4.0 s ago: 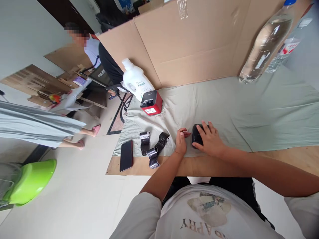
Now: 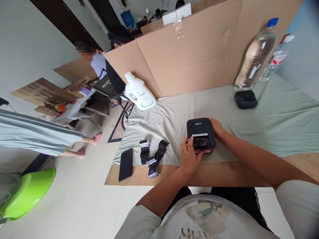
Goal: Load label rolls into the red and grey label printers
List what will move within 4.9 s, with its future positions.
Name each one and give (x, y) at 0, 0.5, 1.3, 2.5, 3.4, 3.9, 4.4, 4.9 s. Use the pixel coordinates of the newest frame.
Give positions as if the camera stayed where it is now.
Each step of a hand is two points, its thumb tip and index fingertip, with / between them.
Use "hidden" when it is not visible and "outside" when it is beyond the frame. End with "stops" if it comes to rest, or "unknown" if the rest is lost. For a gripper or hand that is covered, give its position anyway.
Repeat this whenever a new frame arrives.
black label roll: hidden hidden hidden hidden (201, 133) (200, 132) (131, 152) (133, 154)
left hand: (201, 150)/(192, 137) (196, 159)/(188, 145) (189, 142)/(189, 122) (191, 136)/(189, 119) (199, 133)/(201, 130) (198, 134)/(198, 127) (135, 148)/(133, 142) (150, 145)/(156, 138)

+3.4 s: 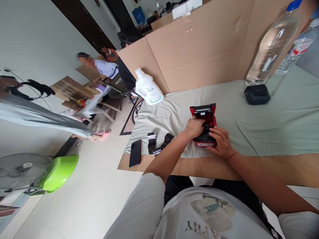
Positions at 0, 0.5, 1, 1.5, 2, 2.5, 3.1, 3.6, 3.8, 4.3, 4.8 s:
black label roll: (168, 139) (168, 139) (168, 139) (168, 139) (168, 134) (206, 129) (204, 130) (204, 131) (204, 131) hidden hidden
black label roll: (205, 126) (204, 124) (139, 142) (141, 144) (143, 146) (146, 149) stops
left hand: (204, 128)/(206, 125) (203, 129)/(203, 121) (143, 138)/(142, 134) (157, 137)/(162, 131) (166, 133)/(171, 129) (204, 130)/(208, 124) (206, 129)/(207, 127) (200, 114)/(198, 105) (197, 123)/(198, 112) (197, 138)/(197, 128) (197, 137)/(197, 130)
right hand: (207, 146)/(208, 133) (210, 144)/(214, 128) (208, 145)/(211, 129) (207, 144)/(211, 129) (207, 143)/(211, 129) (209, 141)/(213, 128) (207, 144)/(207, 134) (207, 143)/(206, 136) (206, 144)/(206, 136) (204, 142)/(210, 128) (204, 142)/(210, 130)

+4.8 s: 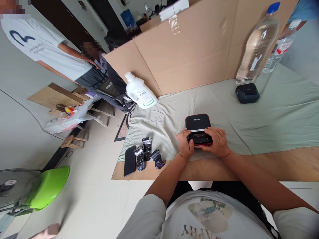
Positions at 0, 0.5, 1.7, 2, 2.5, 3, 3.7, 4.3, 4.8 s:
grey label printer: (247, 93) (247, 93) (247, 93) (247, 93) (226, 100) (191, 131) (197, 133) (200, 135) (202, 139)
red and black label printer: (198, 131) (199, 131) (150, 112) stops
left hand: (192, 140)/(191, 132) (192, 138)/(190, 130) (150, 116)/(148, 115) (186, 131)/(185, 128) (193, 133)/(193, 130) (186, 130)/(186, 123) (191, 132)/(190, 124) (193, 134)/(193, 126) (195, 137)/(195, 131)
right hand: (199, 144)/(204, 132) (212, 129)/(208, 127) (202, 138)/(200, 137) (218, 107)/(221, 100) (222, 106)/(235, 95) (195, 139)/(199, 124) (195, 135)/(201, 119) (209, 123)/(204, 124) (207, 121)/(208, 129)

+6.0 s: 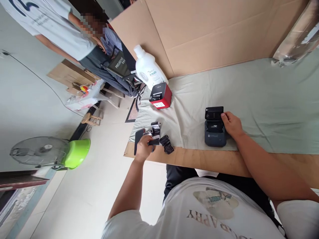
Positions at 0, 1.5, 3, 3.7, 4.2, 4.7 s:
grey label printer: (215, 129) (217, 130) (216, 133) (215, 133) (232, 113) (292, 76)
black label roll: (166, 144) (215, 133) (213, 142) (213, 142) hidden hidden
black and white label roll: (154, 141) (160, 141) stops
left hand: (152, 144)/(153, 141) (218, 128)/(218, 128) (209, 133)/(203, 121) (206, 130)/(202, 121) (211, 133)/(208, 123) (214, 137)/(217, 135)
right hand: (222, 113)/(220, 117) (223, 112)/(218, 116) (212, 133)/(213, 122) (209, 131)/(211, 122) (229, 107)/(228, 109) (307, 59)/(313, 66)

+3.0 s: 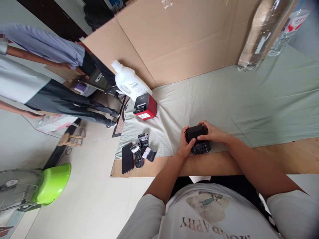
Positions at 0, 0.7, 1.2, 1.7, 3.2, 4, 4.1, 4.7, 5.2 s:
grey label printer: (198, 139) (197, 138) (212, 117) (255, 80) stops
red and black label printer: (145, 107) (145, 107) (145, 107) (145, 107) (200, 124) stops
left hand: (195, 139)/(188, 127) (191, 136)/(187, 127) (197, 137)/(193, 128) (201, 141)/(203, 138) (209, 141)/(199, 123) (190, 130)/(187, 114) (191, 131)/(188, 113) (194, 130)/(189, 112) (200, 124)/(206, 121)
right hand: (197, 138)/(197, 126) (195, 136)/(195, 126) (209, 110)/(209, 112) (262, 65)/(268, 69) (212, 105)/(204, 113) (201, 145)/(202, 137) (201, 144)/(202, 137) (212, 146)/(209, 125) (219, 124)/(213, 117)

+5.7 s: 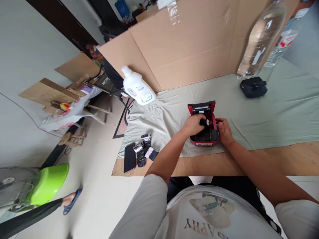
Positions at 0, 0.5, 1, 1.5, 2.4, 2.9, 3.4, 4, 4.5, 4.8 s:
black label roll: (147, 140) (147, 140) (146, 138) (146, 135) (185, 137) (203, 126) (204, 128) hidden hidden hidden
black label roll: (204, 123) (169, 156) (157, 156) (159, 148) stops
left hand: (203, 127)/(207, 121) (173, 149)/(174, 143) (157, 144)/(159, 137) (145, 138)/(148, 130) (184, 137)/(186, 129) (202, 127)/(205, 123) (200, 113)/(200, 111) (192, 132)/(196, 124) (193, 137)/(195, 128) (193, 139)/(190, 124)
right hand: (220, 122)/(215, 119) (219, 121)/(215, 121) (218, 121)/(215, 122) (217, 121)/(214, 122) (217, 121)/(213, 122) (217, 121)/(213, 122) (218, 122)/(213, 121) (219, 131)/(216, 119) (206, 143)/(209, 126) (210, 129)/(207, 129)

